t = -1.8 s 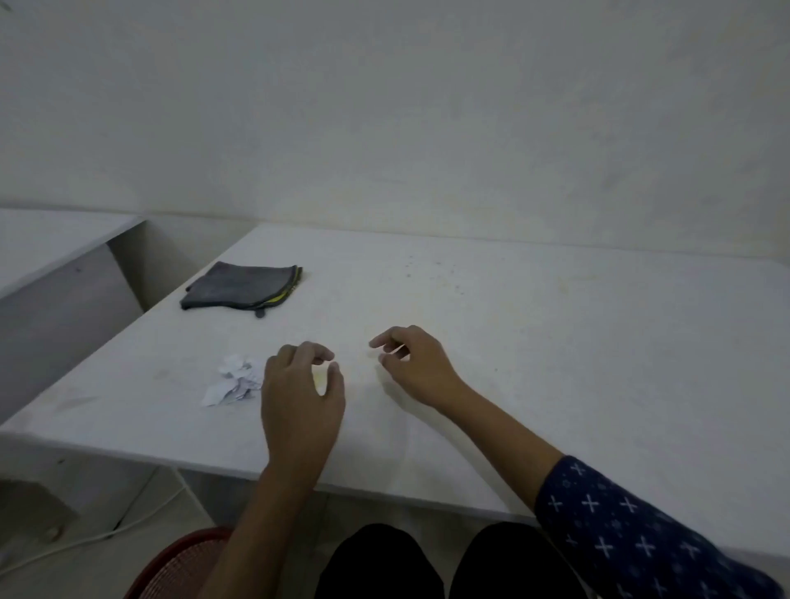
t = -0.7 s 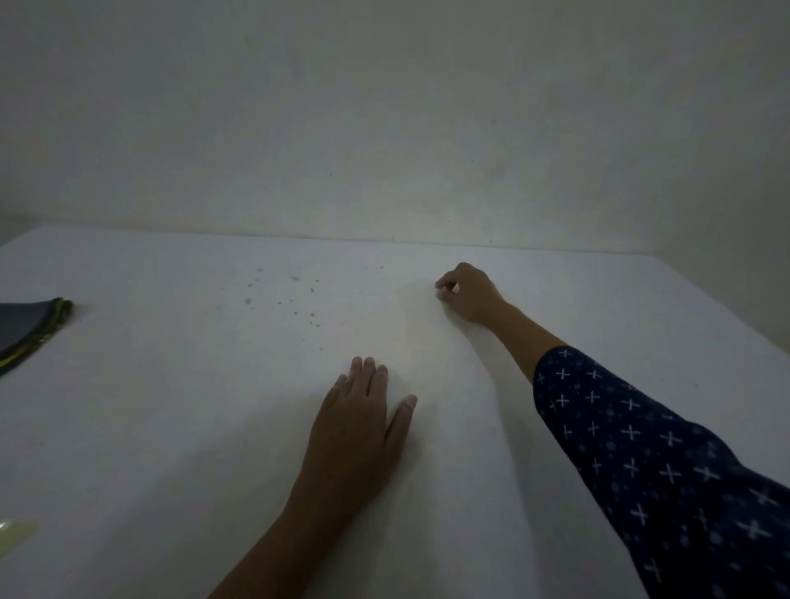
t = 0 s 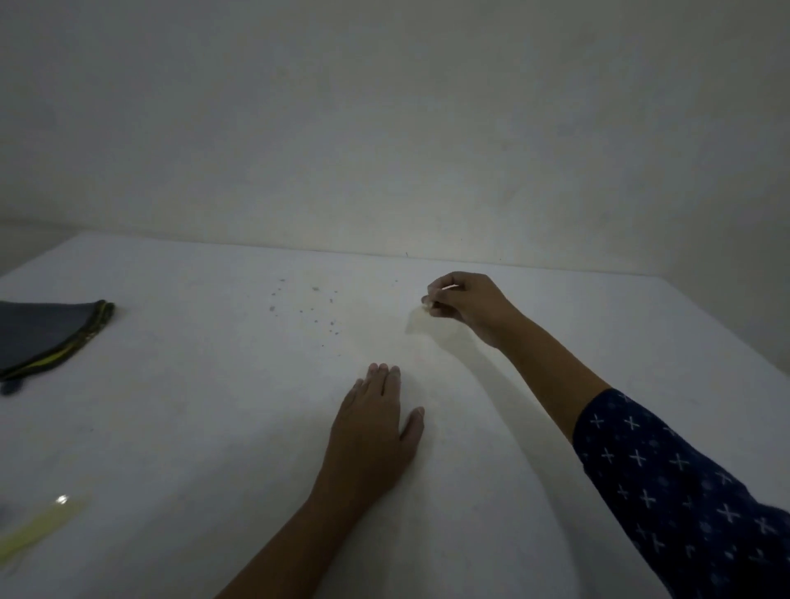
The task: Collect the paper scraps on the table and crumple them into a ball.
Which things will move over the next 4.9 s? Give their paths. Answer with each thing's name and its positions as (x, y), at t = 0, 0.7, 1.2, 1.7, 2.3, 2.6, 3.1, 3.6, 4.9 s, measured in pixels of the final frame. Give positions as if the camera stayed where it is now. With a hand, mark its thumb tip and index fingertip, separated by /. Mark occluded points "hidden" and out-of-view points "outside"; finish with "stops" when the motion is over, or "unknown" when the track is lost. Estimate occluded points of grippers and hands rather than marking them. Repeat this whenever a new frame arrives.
piece of clear yellowish tape: (427, 305) (106, 510) outside outside outside hidden hidden hidden hidden
piece of clear yellowish tape: (487, 306) (487, 306) (487, 306) (487, 306) (487, 306) (487, 306) (487, 306) (487, 306) (406, 316)
left hand: (421, 401)/(395, 353) (241, 427)/(226, 395) (18, 518)/(17, 503) outside outside (82, 488)/(78, 484) (387, 480)/(358, 399) (382, 472)/(365, 401) (378, 452)/(351, 376)
right hand: (432, 296)/(430, 294) (247, 392)/(255, 356) (82, 487)/(101, 455) (23, 514)/(42, 501) (59, 487)/(51, 496) (181, 434)/(155, 439) (417, 383)/(409, 373) (501, 317)/(499, 312) (422, 313)/(418, 319)

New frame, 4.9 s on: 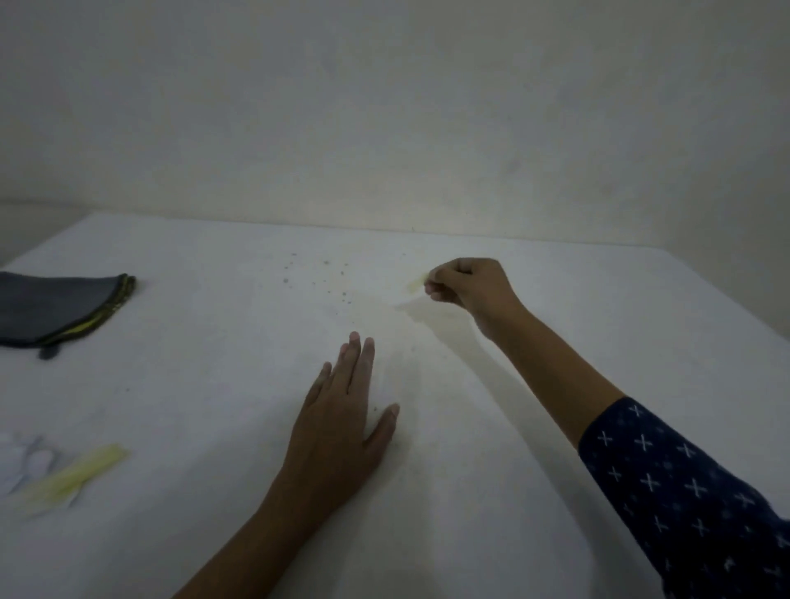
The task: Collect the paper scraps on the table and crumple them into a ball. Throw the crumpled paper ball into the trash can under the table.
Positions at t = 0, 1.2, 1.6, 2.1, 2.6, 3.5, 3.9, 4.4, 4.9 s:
bunch of white paper scraps: (22, 464) (22, 464) (22, 464) (13, 464) (11, 446) (104, 403) (37, 421) outside outside
piece of clear yellowish tape: (417, 283) (106, 454) (83, 413) hidden hidden hidden hidden hidden hidden
left hand: (396, 401)/(369, 335) (50, 477)/(73, 459) outside outside outside (17, 424)/(14, 436) outside outside outside
right hand: (433, 279)/(429, 284) (102, 447)/(89, 448) (116, 397)/(98, 408) outside/(43, 407) outside/(32, 448) (33, 397)/(66, 419) outside outside outside

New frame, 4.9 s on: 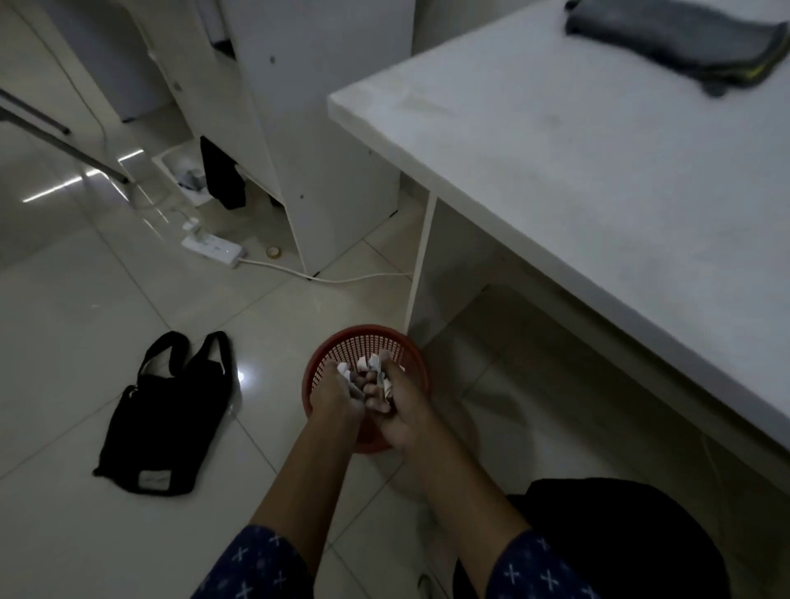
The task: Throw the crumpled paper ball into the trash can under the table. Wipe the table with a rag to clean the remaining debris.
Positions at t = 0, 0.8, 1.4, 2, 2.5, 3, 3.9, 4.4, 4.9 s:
gray rag with yellow edge: (679, 37) (679, 37) (679, 37) (679, 37) (679, 37) (698, 6) (610, 164) (714, 220) outside
bunch of white paper scraps: (368, 377) (374, 376) (383, 395) stops
left hand: (338, 359)/(356, 362) (352, 364)/(351, 367) (360, 354)/(355, 349) (311, 262)/(291, 188) (569, 118)/(492, 44) (510, 89)/(500, 24) (540, 103)/(517, 29) (504, 98)/(517, 39) (507, 91)/(513, 36)
right hand: (376, 354)/(365, 368) (383, 355)/(383, 361) (386, 361)/(387, 344) (369, 361)/(341, 263) (605, 65)/(642, 1) (653, 21)/(646, 14) (554, 148)/(547, 63) (620, 185)/(577, 117) outside

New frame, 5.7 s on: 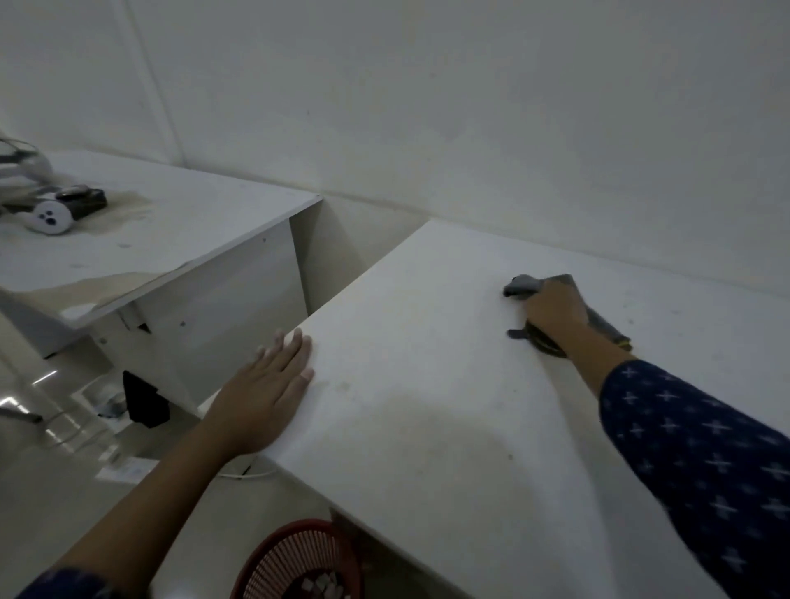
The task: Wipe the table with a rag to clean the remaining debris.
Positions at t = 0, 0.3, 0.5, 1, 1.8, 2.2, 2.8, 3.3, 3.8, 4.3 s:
gray rag with yellow edge: (564, 315) (393, 417) (490, 375) (481, 466) (537, 553) outside outside (585, 419) (565, 445) (643, 332)
left hand: (308, 372)/(308, 330) (305, 367)/(305, 333) (312, 377)/(313, 340) (348, 393)/(346, 352) (424, 429)/(414, 380) (484, 459)/(469, 401) (484, 454)/(471, 396) (452, 390)/(446, 351) (447, 356)/(432, 325) (427, 347)/(419, 310)
right hand: (531, 302)/(539, 296) (352, 415)/(333, 376) (458, 371)/(437, 338) (463, 441)/(449, 399) (513, 532)/(513, 452) outside (783, 473)/(766, 438) (547, 424)/(517, 379) (525, 432)/(496, 399) (614, 322)/(613, 318)

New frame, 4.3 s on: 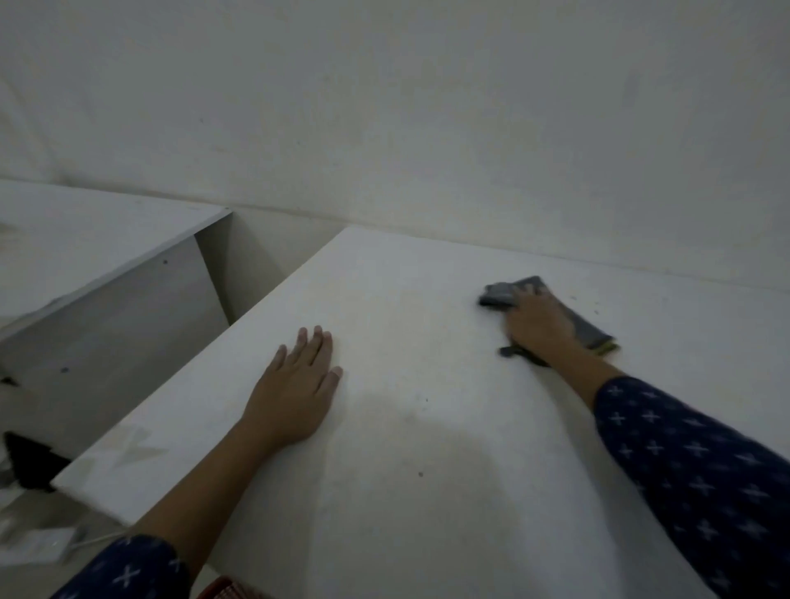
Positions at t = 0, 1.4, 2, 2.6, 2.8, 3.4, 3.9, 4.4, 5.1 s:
gray rag with yellow edge: (547, 321) (314, 324) (430, 265) (537, 274) (466, 264) (587, 294) (432, 292) (511, 294) (610, 328)
left hand: (334, 365)/(326, 326) (286, 302)/(277, 288) (336, 284)/(328, 262) (340, 286)/(334, 266) (339, 286)/(335, 266) (340, 286)/(336, 266) (395, 293)/(380, 280) (393, 298)/(383, 281) (405, 306)/(391, 288)
right hand: (520, 315)/(521, 311) (269, 345)/(253, 311) (425, 243)/(434, 251) (519, 269)/(535, 257) (467, 246)/(472, 256) (568, 288)/(580, 274) (424, 289)/(429, 264) (506, 282)/(518, 271) (585, 332)/(601, 307)

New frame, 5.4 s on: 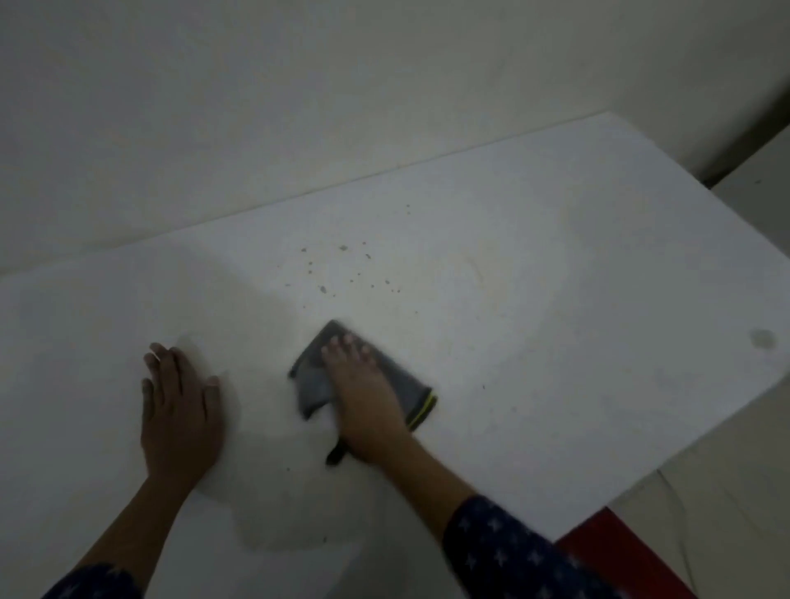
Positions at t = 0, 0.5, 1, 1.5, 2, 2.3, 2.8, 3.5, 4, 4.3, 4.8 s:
gray rag with yellow edge: (358, 383) (381, 380) (500, 325) (220, 460) (199, 416) (242, 304) (355, 287) (490, 197) (490, 181) (470, 152) (443, 299)
left hand: (211, 384)/(173, 358) (225, 384)/(188, 357) (217, 390)/(184, 363) (124, 411)/(91, 379) (116, 406)/(90, 378) (119, 403)/(82, 372) (303, 317)/(277, 299) (365, 286)/(343, 258) (363, 288)/(339, 260) stops
right hand: (350, 384)/(336, 334) (355, 396)/(345, 349) (488, 314)/(487, 285) (215, 458)/(168, 429) (161, 438)/(133, 396) (240, 307)/(226, 265) (334, 276)/(332, 250) (465, 182)/(473, 171) (479, 180)/(481, 158) (483, 149)/(489, 128) (426, 300)/(421, 265)

